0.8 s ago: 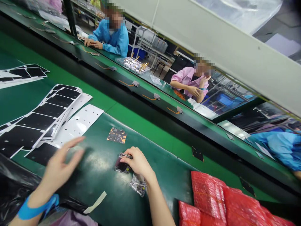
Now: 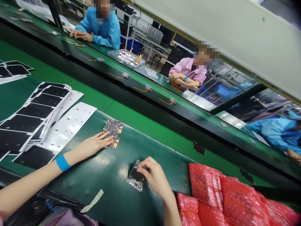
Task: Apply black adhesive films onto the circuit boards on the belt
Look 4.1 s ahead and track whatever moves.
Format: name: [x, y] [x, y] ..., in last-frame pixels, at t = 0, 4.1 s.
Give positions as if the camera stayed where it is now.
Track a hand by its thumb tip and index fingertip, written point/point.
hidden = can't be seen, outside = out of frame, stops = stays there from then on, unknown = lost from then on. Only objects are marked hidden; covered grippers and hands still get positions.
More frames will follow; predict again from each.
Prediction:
red bubble wrap packet: [188, 210] [145, 194]
left hand: [105, 145]/[114, 140] [132, 184]/[134, 175]
right hand: [139, 169]/[136, 169] [173, 186]/[168, 192]

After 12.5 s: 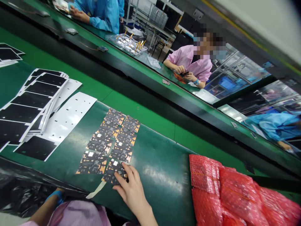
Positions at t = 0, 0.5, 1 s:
right hand: [115, 187]/[116, 174] [210, 195]/[215, 192] [202, 205]/[199, 205]

